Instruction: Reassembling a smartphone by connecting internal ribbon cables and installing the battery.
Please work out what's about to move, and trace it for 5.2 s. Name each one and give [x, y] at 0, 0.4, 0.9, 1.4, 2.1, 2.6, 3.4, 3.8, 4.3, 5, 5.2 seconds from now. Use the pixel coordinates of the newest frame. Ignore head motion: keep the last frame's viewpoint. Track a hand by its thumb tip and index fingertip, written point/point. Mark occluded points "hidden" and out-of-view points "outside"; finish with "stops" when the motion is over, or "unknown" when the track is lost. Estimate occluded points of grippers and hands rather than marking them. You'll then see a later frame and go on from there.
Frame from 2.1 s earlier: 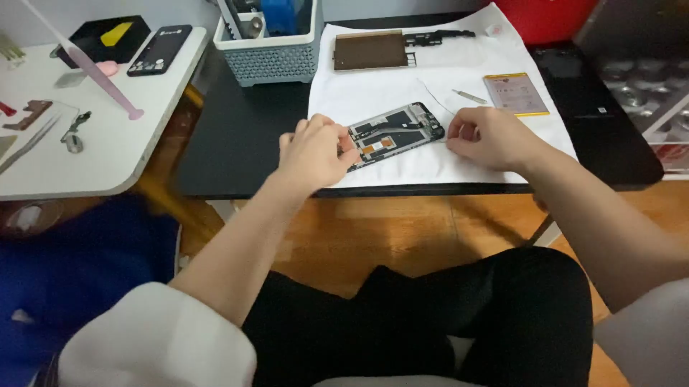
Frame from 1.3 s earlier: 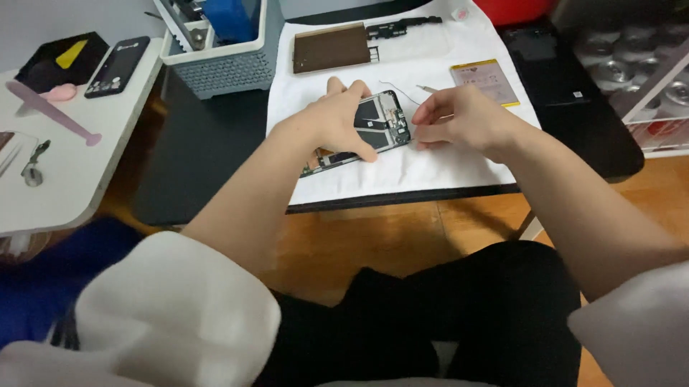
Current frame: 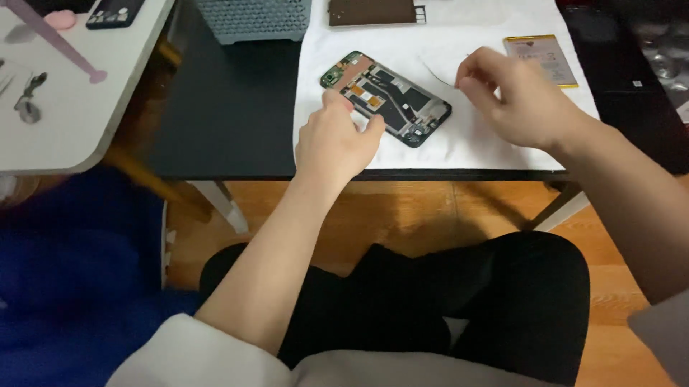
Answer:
opened smartphone chassis: [385, 99] [389, 96] [374, 88] [374, 64] [373, 69] stops
thin antenna cable: [450, 84] [442, 87] [429, 83] [417, 82] stops
left hand: [378, 115]/[350, 112] [379, 89]/[359, 108] [384, 115]/[378, 103] [379, 137]/[367, 68] [378, 138]/[371, 70] [376, 137]/[363, 65] [378, 138]/[364, 65] [379, 136]/[360, 65] stops
right hand: [468, 84]/[460, 88] [439, 104]/[451, 103] [442, 90]/[425, 110] [396, 127]/[394, 120] [392, 128]/[390, 129] [391, 132]/[386, 130] [388, 135]/[386, 134] stops

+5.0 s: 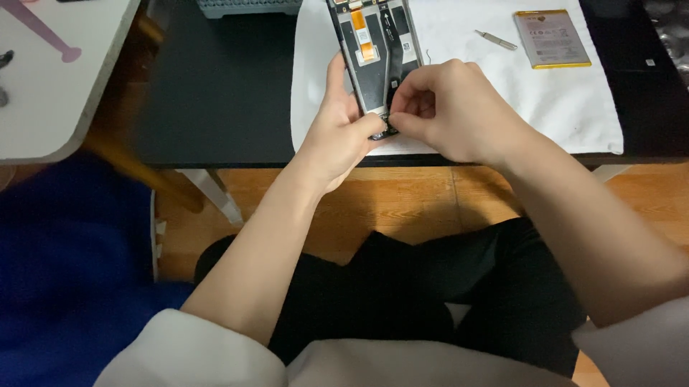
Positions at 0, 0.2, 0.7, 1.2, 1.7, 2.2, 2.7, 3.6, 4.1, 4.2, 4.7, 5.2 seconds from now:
opened smartphone chassis: [378, 49] [378, 50] [379, 51] [384, 50] [383, 53] [384, 52] [384, 52] [379, 52] [384, 71] [380, 73] [371, 86] [371, 86]
thin antenna cable: [430, 60] [430, 60] [429, 61] [429, 62] [429, 63] [419, 89] [410, 112] [411, 117] [392, 119] [388, 119] [372, 121] [380, 122]
left hand: [388, 120]/[361, 44] [388, 121]/[361, 43] [389, 119]/[368, 45] [384, 119]/[368, 42] [386, 117]/[369, 43] [389, 115]/[367, 42] [390, 118]/[366, 44] [385, 118]/[354, 45] [384, 102]/[383, 67] [373, 110]/[353, 58] [350, 143]/[366, 128] [352, 145]/[364, 136]
right hand: [398, 119]/[399, 124] [398, 121]/[397, 125] [398, 121]/[397, 125] [396, 123]/[397, 125] [396, 126]/[397, 128] [402, 124]/[401, 128] [417, 117]/[422, 116] [422, 126]/[422, 125] [408, 112]/[404, 115] [403, 116]/[396, 120] [391, 117]/[403, 125] [387, 123]/[389, 121]

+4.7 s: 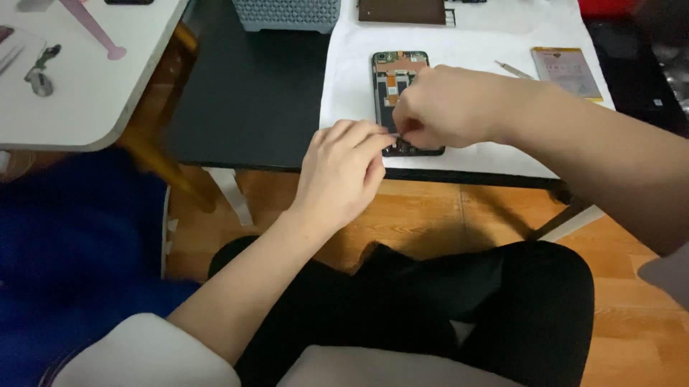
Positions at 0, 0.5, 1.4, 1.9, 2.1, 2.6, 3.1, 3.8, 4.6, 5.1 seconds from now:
thin antenna cable: [395, 135] [403, 137] [419, 140] [422, 133] [421, 134] [423, 135] [424, 134] [423, 135] [440, 110] [451, 82]
left hand: [376, 154]/[392, 141] [377, 156]/[388, 148] [376, 157]/[393, 141] [376, 156]/[395, 140] [377, 160]/[396, 141] [384, 164]/[401, 137] [387, 148]/[403, 135] [384, 146]/[406, 138] [402, 129]/[398, 112] [394, 128]/[399, 114]
right hand: [414, 134]/[424, 141] [409, 138]/[411, 137] [429, 154]/[425, 142] [430, 128]/[433, 132] [429, 131]/[435, 134] [427, 138]/[444, 138] [428, 138]/[445, 142] [426, 137]/[445, 142] [425, 123]/[433, 109] [410, 136]/[409, 135]

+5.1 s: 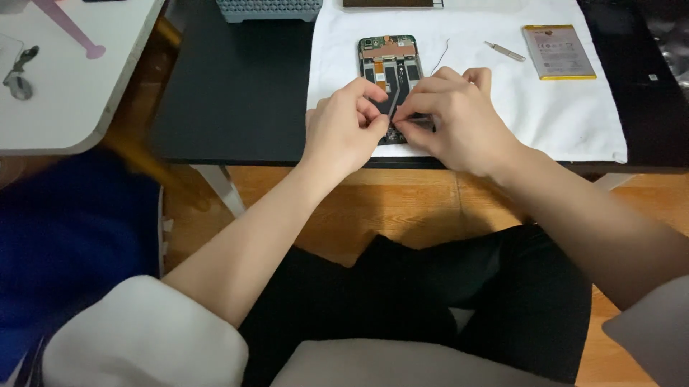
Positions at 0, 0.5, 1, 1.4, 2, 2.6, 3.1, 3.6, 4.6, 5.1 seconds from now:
right hand: [398, 125]/[397, 124] [407, 127]/[395, 124] [411, 129]/[395, 127] [406, 134]/[397, 125] [408, 143]/[395, 134] [416, 142]/[408, 142] [425, 143]/[402, 130] [419, 140]/[405, 134] [410, 134]/[409, 144] [432, 141]/[407, 130]

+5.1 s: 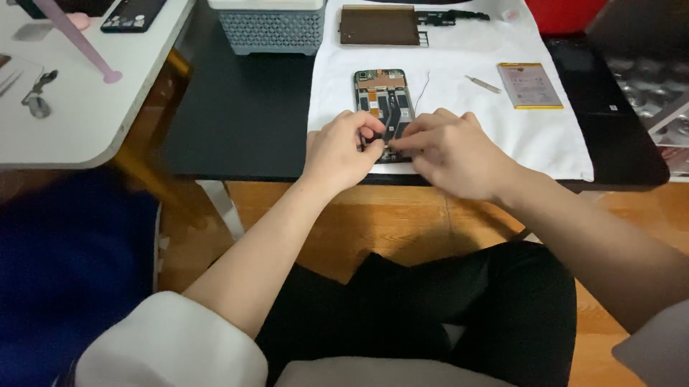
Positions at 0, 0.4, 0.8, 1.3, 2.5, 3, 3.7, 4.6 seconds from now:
thin antenna cable: [418, 99] [416, 97] [412, 100] [413, 92] [428, 113] [434, 117] [435, 119] [423, 115]
left hand: [377, 146]/[381, 132] [379, 146]/[381, 131] [379, 148]/[382, 127] [382, 147]/[381, 121] [384, 149]/[395, 150] [397, 150]/[401, 151] [405, 155]/[410, 148] [402, 150]/[412, 153]
right hand: [420, 161]/[397, 152] [392, 141]/[399, 135] [415, 130]/[415, 124] [402, 135]/[408, 138] [424, 146]/[427, 146] [432, 147]/[434, 151] [432, 144]/[435, 147] [419, 136]/[426, 140]

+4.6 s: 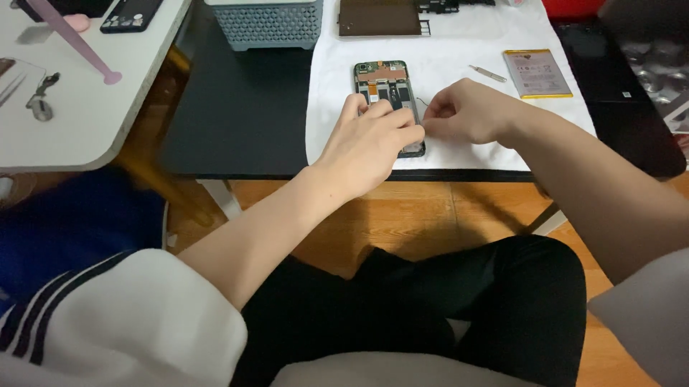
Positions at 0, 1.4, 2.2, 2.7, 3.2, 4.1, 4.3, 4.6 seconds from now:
thin antenna cable: [425, 105] [421, 103] [414, 102] [412, 100] stops
left hand: [404, 143]/[414, 145] [380, 129]/[404, 137] [394, 135]/[420, 145] stops
right hand: [421, 127]/[429, 132] [419, 131]/[423, 130] [417, 112]/[423, 115] [410, 95]/[419, 96] [407, 82]/[416, 83] [403, 74]/[411, 63] [406, 75]/[412, 65] [407, 75]/[403, 72]

